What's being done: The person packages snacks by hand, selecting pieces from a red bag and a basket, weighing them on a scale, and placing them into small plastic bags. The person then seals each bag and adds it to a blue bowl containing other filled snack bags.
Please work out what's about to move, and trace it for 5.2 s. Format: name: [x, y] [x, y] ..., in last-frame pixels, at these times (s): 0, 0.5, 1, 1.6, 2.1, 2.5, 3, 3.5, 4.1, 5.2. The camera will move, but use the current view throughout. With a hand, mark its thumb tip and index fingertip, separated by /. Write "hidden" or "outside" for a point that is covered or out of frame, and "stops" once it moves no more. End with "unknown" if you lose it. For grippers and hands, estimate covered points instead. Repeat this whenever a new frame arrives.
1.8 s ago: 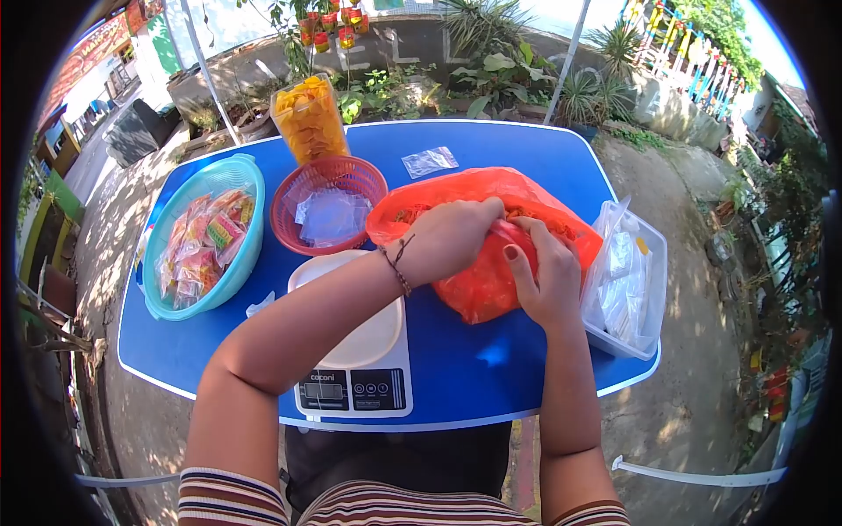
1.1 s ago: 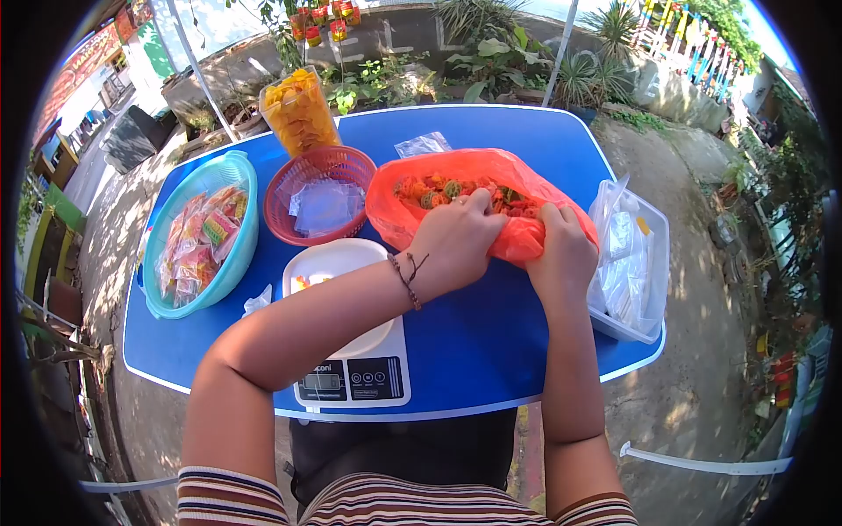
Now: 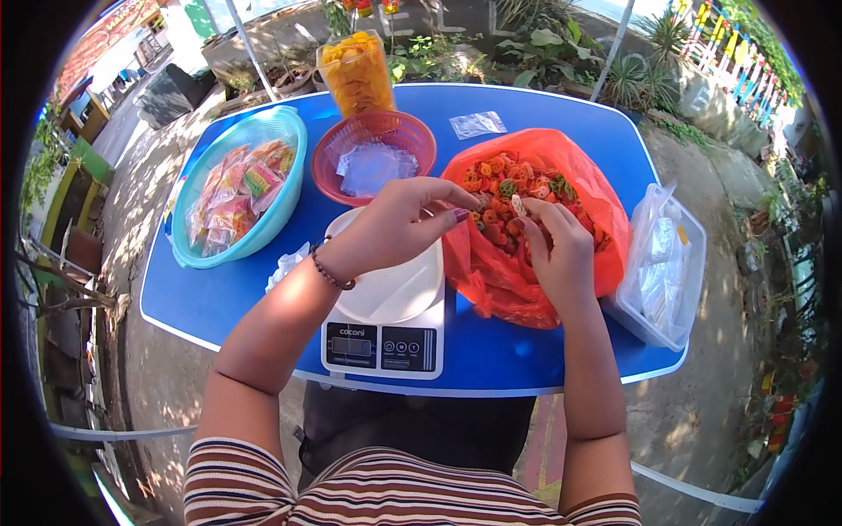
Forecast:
small clear plastic bag: hidden hidden hidden [369, 159] [374, 147] [336, 225] [334, 238] [338, 262] [356, 261] [326, 240]
pale twisted snack stick: [518, 206] [404, 250] [386, 233] stops
left hand: [456, 220]/[471, 207] [325, 256]/[330, 239] [323, 206]/[326, 180] [334, 227]/[333, 195] [325, 220]/[323, 193] [311, 207]/[325, 210] [320, 243]/[327, 229] [338, 267]/[328, 258] [360, 289]/[348, 248] [348, 253]/[318, 198]
right hand: [528, 219]/[528, 204] [417, 266]/[410, 252] [385, 225]/[377, 212] [364, 176]/[390, 165] [374, 134]/[375, 134] [340, 241]/[323, 231] [365, 244]/[363, 232] [355, 283]/[337, 269] [353, 277]/[357, 256] [374, 260]/[359, 231]

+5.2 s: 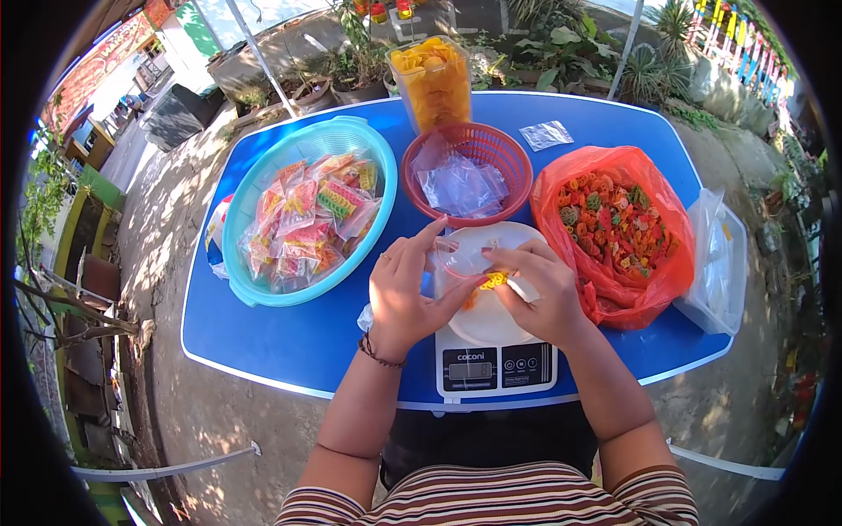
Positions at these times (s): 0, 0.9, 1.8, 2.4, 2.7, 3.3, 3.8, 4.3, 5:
small clear plastic bag: [457, 268] [466, 281] [453, 279] [467, 289] [472, 293] [444, 268] [467, 280] [492, 287] [431, 267]
pale twisted snack stick: [496, 253] [496, 253] [501, 237] [486, 281] hidden hidden hidden hidden hidden
yellow curled snack: [493, 280] [470, 276] [440, 285] [461, 299] [452, 296] [433, 289] hidden hidden hidden
orange spiral snack: hidden hidden hidden hidden hidden hidden [495, 262] [498, 269] [425, 262]
left hand: [478, 279]/[446, 223] [496, 293]/[478, 239] [489, 287]/[451, 223] [501, 301]/[481, 231] [502, 301]/[482, 232] [464, 266]/[433, 207] [489, 289]/[467, 229] [502, 306]/[494, 241] [460, 264]/[412, 205]
right hand: [500, 283]/[492, 257] [498, 285]/[496, 274] [517, 261]/[517, 244] [501, 280]/[505, 274] [504, 289]/[493, 281] [494, 294]/[481, 277] [510, 269]/[514, 258] [504, 281]/[514, 277] [482, 302]/[481, 296]

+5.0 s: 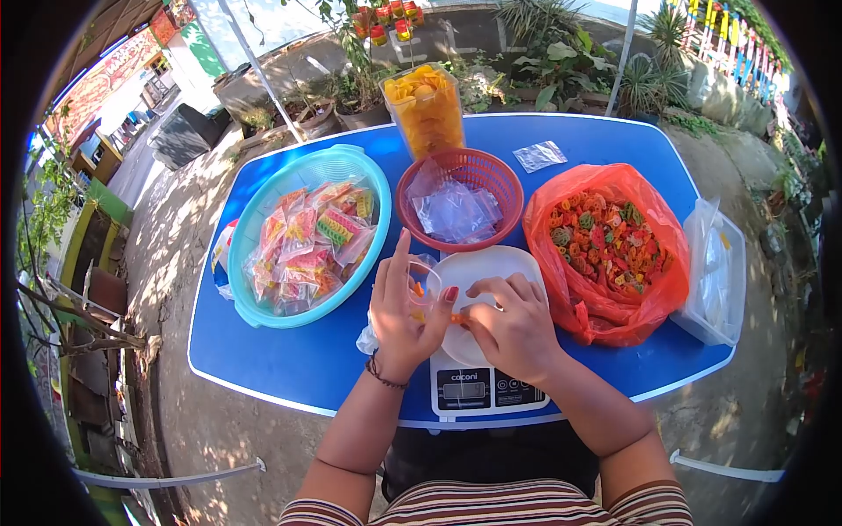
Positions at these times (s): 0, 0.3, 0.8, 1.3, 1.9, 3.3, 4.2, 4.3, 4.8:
small clear plastic bag: [421, 292] [439, 296] [451, 304] [458, 315] [459, 320] [470, 329] [403, 303] [362, 287] [299, 257]
orange spiral snack: [416, 288] [433, 298] [445, 307] hidden hidden hidden hidden hidden hidden
orange spiral snack: [459, 318] [480, 288] [475, 288] [470, 300] hidden [476, 328] [443, 284] [405, 267] hidden
left hand: [450, 289]/[402, 234] [454, 296]/[430, 237] [478, 308]/[455, 245] [473, 309]/[468, 253] [481, 318]/[467, 261] [472, 310]/[473, 305] [418, 288]/[404, 267] [404, 282]/[358, 259] [412, 286]/[332, 239]
right hand: [473, 324]/[472, 318] [504, 290]/[503, 279] [501, 291]/[489, 279] [488, 313]/[493, 311] [479, 319]/[471, 310] [496, 314]/[500, 314] [452, 307]/[468, 226] [428, 282]/[443, 213] [361, 274]/[336, 247]

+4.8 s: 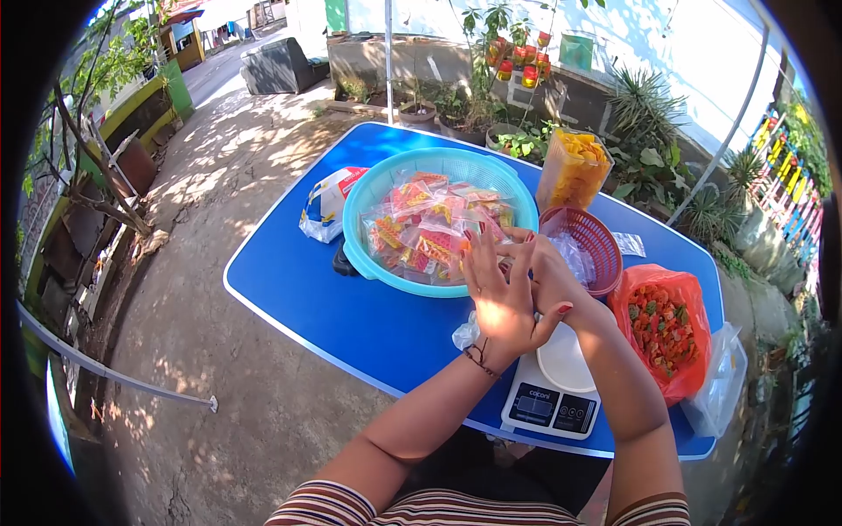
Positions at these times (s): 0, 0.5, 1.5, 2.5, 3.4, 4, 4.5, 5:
green spiral snack: hidden hidden hidden hidden [674, 326] [623, 329] [566, 351] [566, 351]
left hand: [570, 302]/[525, 237] [593, 367]/[598, 305] [654, 307]/[654, 296] [630, 311]/[636, 304] [661, 325]/[668, 307] [633, 332]/[636, 321] [616, 340]/[617, 321] [625, 364]/[638, 336]
right hand: [504, 276]/[495, 244] [582, 329]/[582, 311] [657, 340]/[670, 314] [650, 346]/[656, 329] [681, 332]/[683, 318] [653, 349]/[660, 340] [666, 338]/[670, 326] [625, 358]/[628, 334]

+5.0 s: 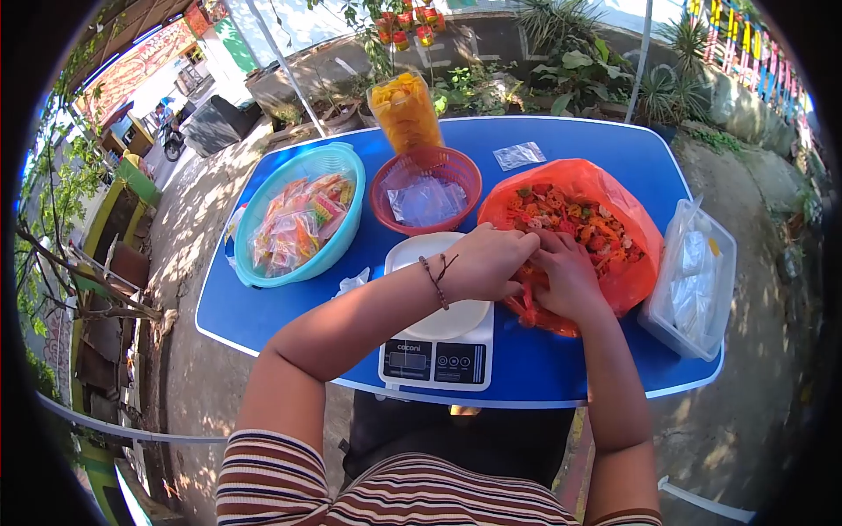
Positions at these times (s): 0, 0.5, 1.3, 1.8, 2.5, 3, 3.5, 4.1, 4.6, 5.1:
left hand: [514, 294]/[523, 256] [529, 302]/[504, 275] [558, 255]/[562, 248] [544, 232]/[548, 209] [537, 248]/[546, 235] [531, 221]/[532, 196] [506, 215]/[516, 203] [514, 206]/[529, 203] [520, 217]/[525, 204] [528, 218]/[536, 206]
right hand: [530, 285]/[523, 256] [585, 256]/[587, 241] [585, 257]/[589, 244] [590, 244]/[591, 231] [584, 243]/[588, 228] [570, 249]/[573, 236] [589, 237]/[585, 222] [561, 259]/[563, 244] [597, 242]/[592, 231] [609, 237]/[610, 222]

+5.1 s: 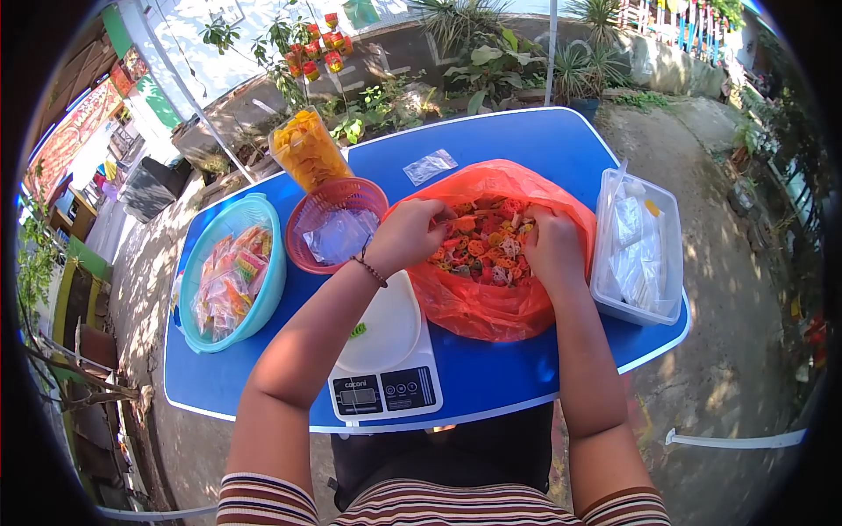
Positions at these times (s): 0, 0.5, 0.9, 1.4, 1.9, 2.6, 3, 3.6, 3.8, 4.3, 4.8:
small red snack piece: hidden hidden hidden hidden hidden hidden hidden [391, 285] [372, 318] [356, 325] hidden
small red snack piece: hidden hidden hidden hidden hidden hidden hidden [414, 285] [391, 311] [376, 347] hidden
left hand: [442, 230]/[449, 216] [481, 210]/[485, 188] [522, 261]/[530, 242] [467, 244]/[480, 235] [474, 266]/[477, 253] [469, 246]/[477, 232] [452, 256]/[460, 242] [384, 294]/[389, 280] [367, 331]/[372, 318] [349, 339]/[352, 318] [484, 282]/[496, 275]
right hand: [533, 228]/[531, 212] [479, 253]/[474, 218] [547, 231]/[550, 206] [527, 242]/[526, 225] [527, 247]/[528, 237] [525, 245]/[521, 233] [511, 238]/[506, 231] [432, 289]/[427, 284] [410, 316]/[404, 312] [447, 273]/[444, 264] [546, 235]/[548, 213]

